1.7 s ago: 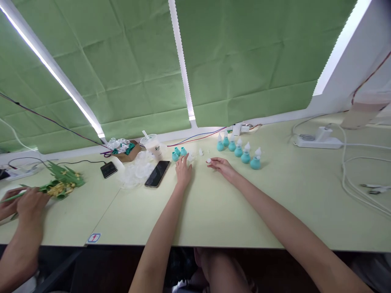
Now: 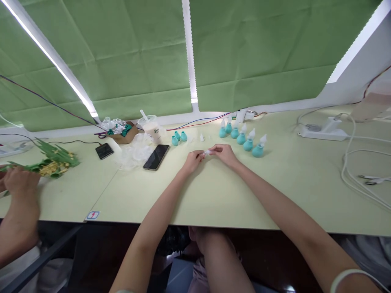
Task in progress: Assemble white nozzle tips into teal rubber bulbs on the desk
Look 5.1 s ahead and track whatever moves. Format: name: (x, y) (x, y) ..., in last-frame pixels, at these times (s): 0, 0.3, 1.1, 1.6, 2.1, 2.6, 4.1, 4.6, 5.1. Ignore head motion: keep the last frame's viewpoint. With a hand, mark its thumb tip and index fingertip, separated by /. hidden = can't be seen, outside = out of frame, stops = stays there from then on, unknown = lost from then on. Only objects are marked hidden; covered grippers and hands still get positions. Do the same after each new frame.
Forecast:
white nozzle tip: (209, 151) (209, 156) (208, 152) (186, 146) (196, 149) (208, 155) stops
clear plastic collar: (205, 153) (206, 156) (204, 151) (184, 146) (194, 150) (206, 155) stops
left hand: (204, 154)/(206, 157) (205, 158)/(208, 161) (202, 153)/(204, 151) (188, 146)/(188, 144) (196, 149)/(196, 147) (209, 158)/(211, 155) stops
right hand: (209, 153)/(208, 151) (210, 157)/(209, 156) (210, 150)/(209, 152) (197, 142)/(196, 141) (204, 136)/(204, 137) (210, 153)/(211, 154) (211, 156)/(210, 154) stops

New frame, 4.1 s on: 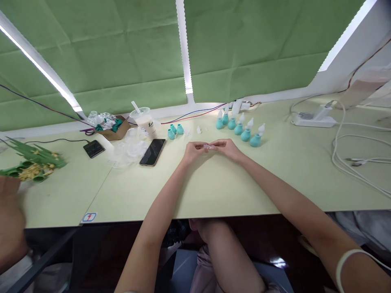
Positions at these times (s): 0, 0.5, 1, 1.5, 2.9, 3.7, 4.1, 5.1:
teal rubber bulb: (171, 135) (171, 135) (171, 135) (171, 135) (197, 144) (201, 150) (201, 150) (202, 147)
left hand: (210, 149)/(209, 145) (210, 147)/(210, 145) (210, 148)/(209, 147) (207, 148)/(208, 145) (202, 146)/(200, 141) (207, 152)/(206, 148) (208, 151)/(207, 148) (208, 145)/(204, 137)
right hand: (210, 148)/(209, 146) (212, 148)/(210, 145) (210, 149)/(211, 147) (210, 146)/(210, 142) (214, 142)/(210, 138) (212, 150)/(210, 148) (210, 150)/(209, 148) (213, 142)/(212, 133)

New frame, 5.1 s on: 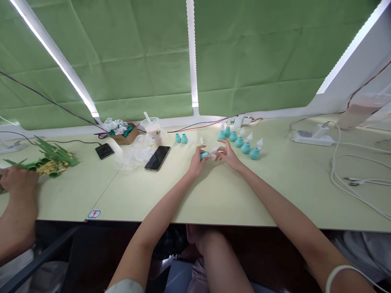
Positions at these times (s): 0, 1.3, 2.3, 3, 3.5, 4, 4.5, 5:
teal rubber bulb: (204, 155) (219, 155) (226, 140) stops
white nozzle tip: (214, 151) (221, 143) (230, 131) stops
clear plastic collar: (211, 154) (221, 147) hidden hidden hidden hidden hidden hidden
left hand: (210, 155)/(207, 147) (182, 145)/(182, 145) (184, 146)/(184, 146) (187, 148)/(187, 147) (187, 148)/(187, 147) (187, 148)/(187, 147) (191, 153)/(187, 144) (194, 148)/(192, 148)
right hand: (214, 152)/(214, 144) (216, 152)/(217, 151) (222, 140)/(227, 137) (220, 141)/(229, 133) (222, 140)/(232, 133) (213, 140)/(214, 131) (197, 144)/(197, 145) (193, 149)/(194, 149)

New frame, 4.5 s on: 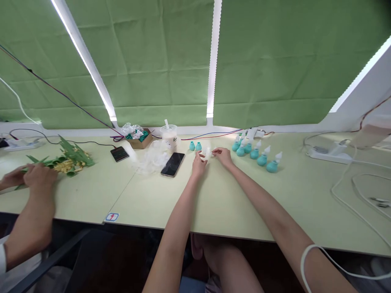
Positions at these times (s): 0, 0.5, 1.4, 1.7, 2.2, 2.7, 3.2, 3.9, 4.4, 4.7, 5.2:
white nozzle tip: (213, 152) (210, 157) (210, 161) (219, 164) (224, 165) (225, 167) (226, 169) (226, 171) (228, 165) stops
left hand: (207, 161)/(203, 152) (212, 156)/(209, 156) (213, 161)/(211, 159) (220, 166)/(219, 165) (224, 169)/(223, 167) (223, 168)/(224, 167) (222, 169)/(224, 169) (221, 171)/(223, 173) (227, 167)/(227, 166) stops
right hand: (213, 153)/(212, 154) (210, 157)/(210, 157) (221, 150)/(220, 150) (222, 162)/(222, 162) (226, 165)/(227, 165) (227, 165)/(227, 165) (229, 169)/(228, 168) (228, 172)/(228, 170) (231, 164)/(230, 164) stops

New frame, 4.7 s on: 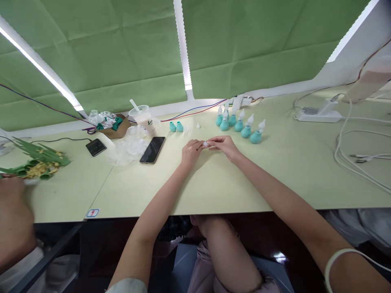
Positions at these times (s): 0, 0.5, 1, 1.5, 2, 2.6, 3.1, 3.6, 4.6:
left hand: (205, 145)/(205, 144) (205, 145)/(204, 146) (205, 148)/(203, 152) (207, 149)/(207, 149) (203, 145)/(206, 143) (203, 144)/(205, 142) (203, 145)/(205, 143) (204, 146)/(206, 144) (202, 143)/(206, 139)

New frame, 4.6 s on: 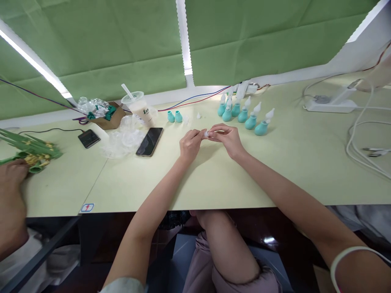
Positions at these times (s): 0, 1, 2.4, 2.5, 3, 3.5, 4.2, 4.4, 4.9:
white nozzle tip: (207, 133) (210, 138) (208, 133) (210, 132) (214, 137) (213, 136) (214, 135) stops
left hand: (203, 135)/(207, 131) (207, 140)/(206, 140) (206, 135)/(208, 130) (206, 136)/(209, 129) (191, 136)/(193, 132) (187, 135)/(188, 131) (185, 121)/(181, 121) (187, 121)/(182, 121) (192, 120)/(190, 118)
right hand: (210, 133)/(211, 133) (210, 138)/(210, 138) (209, 134)/(205, 131) (210, 134)/(208, 127) (214, 140)/(211, 137) (215, 137)/(210, 136) stops

